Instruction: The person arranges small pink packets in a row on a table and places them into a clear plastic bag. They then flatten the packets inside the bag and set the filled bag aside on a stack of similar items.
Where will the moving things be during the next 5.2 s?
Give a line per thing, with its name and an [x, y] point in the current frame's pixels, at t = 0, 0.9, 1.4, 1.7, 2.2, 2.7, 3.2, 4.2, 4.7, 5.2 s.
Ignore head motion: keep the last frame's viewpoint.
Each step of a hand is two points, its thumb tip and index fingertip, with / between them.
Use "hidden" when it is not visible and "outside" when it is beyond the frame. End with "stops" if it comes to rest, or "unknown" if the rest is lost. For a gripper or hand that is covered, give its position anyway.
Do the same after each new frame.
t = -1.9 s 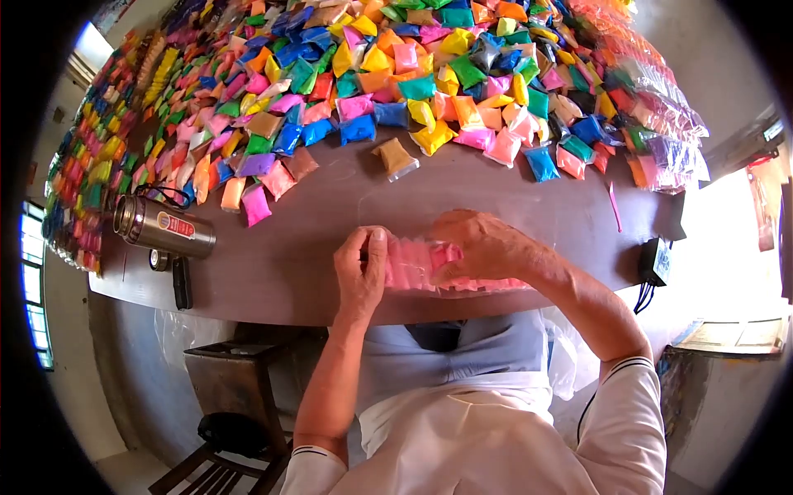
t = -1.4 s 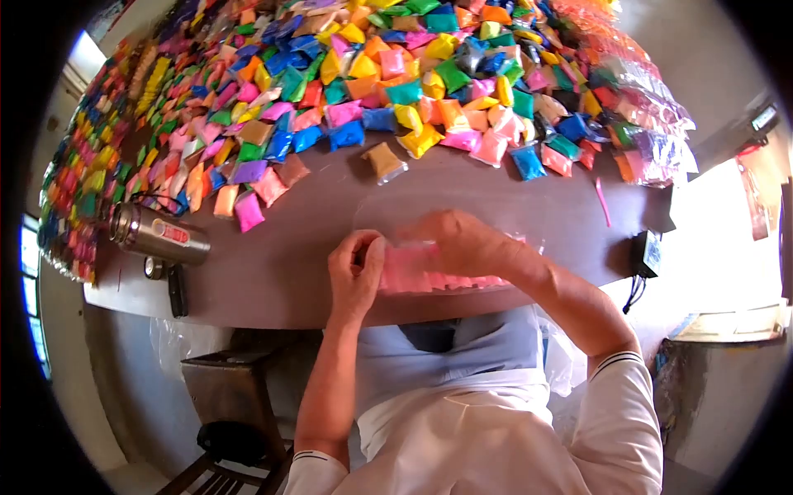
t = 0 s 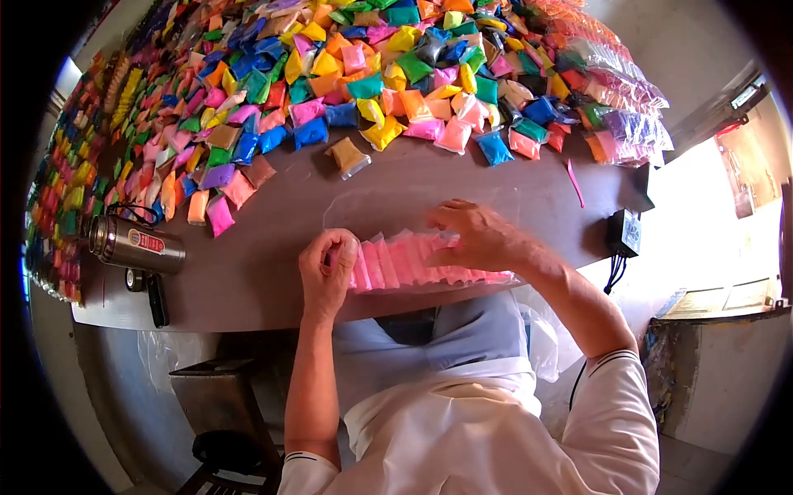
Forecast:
left hand: [354, 241]/[350, 244] [349, 236]/[349, 238] [338, 233]/[348, 241] [357, 244]/[354, 246] [361, 244]/[355, 245] [355, 239]/[353, 241] stops
right hand: [434, 251]/[431, 227] [384, 267]/[382, 238] [376, 274]/[378, 250] [401, 242]/[396, 219] [445, 261]/[440, 234] [477, 244]/[476, 213] [480, 244]/[487, 227] [434, 253]/[433, 237] [400, 255]/[397, 237] [380, 269]/[371, 248]

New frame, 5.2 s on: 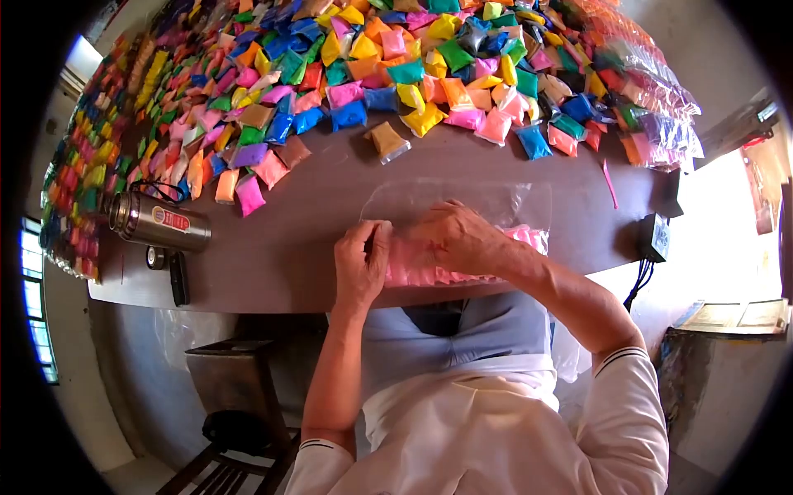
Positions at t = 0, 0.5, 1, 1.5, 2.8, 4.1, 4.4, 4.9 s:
left hand: [389, 225]/[387, 227] [367, 217]/[382, 230] [348, 216]/[375, 223] [395, 234]/[388, 235] [456, 231]/[446, 229] [454, 226]/[434, 236] stops
right hand: [417, 257]/[409, 235] [419, 246]/[399, 224] [391, 263]/[392, 247] [510, 206]/[506, 186] [508, 227]/[505, 224] [534, 217]/[529, 215] [520, 220]/[517, 213] [516, 222]/[514, 218]

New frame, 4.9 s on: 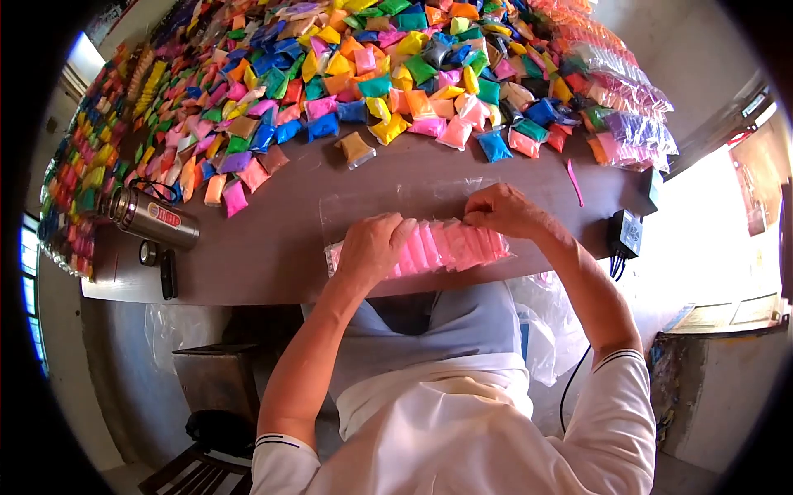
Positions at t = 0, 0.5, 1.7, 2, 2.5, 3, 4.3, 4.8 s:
left hand: [409, 221]/[396, 232] [411, 223]/[395, 235] [421, 230]/[407, 238] [420, 232]/[410, 238] [421, 232]/[410, 237] [423, 232]/[415, 237] [325, 217]/[324, 246] [334, 257]/[328, 270]
right hand: [471, 219]/[471, 215] [437, 231]/[436, 225] [440, 234]/[436, 229] [438, 199]/[433, 190] [416, 206]/[420, 198] [428, 238]/[424, 224] [429, 254]/[431, 253] [438, 255]/[439, 256]

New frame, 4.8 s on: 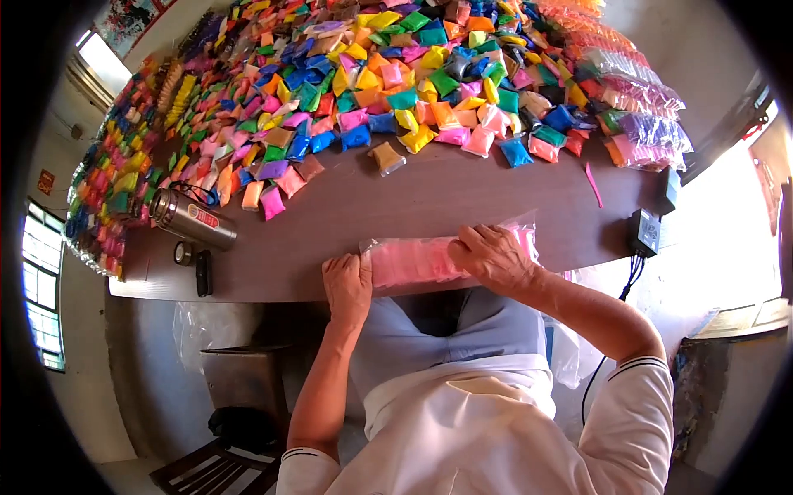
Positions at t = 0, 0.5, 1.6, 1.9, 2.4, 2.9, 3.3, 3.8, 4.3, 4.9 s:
clear plastic bag of pink packets: [451, 259] [452, 259] [451, 253] [451, 254] [445, 255] [454, 255] [455, 251] [472, 240] [635, 152] [667, 145]
left hand: [368, 255]/[361, 268] [363, 256]/[357, 268] [364, 255]/[359, 266] [365, 255]/[361, 266] [364, 258]/[359, 269] [362, 261]/[358, 269] [358, 260]/[358, 271] [345, 258]/[350, 276] [353, 257]/[355, 279] [357, 255]/[357, 263]
right hand: [464, 253]/[465, 253] [557, 188]/[561, 212] [531, 229]/[531, 234] [530, 236]/[534, 234] [512, 252]/[512, 230] [453, 283]/[445, 248] [451, 277]/[441, 262] [458, 255]/[457, 245] [657, 148]/[647, 139] [686, 153]/[685, 151]

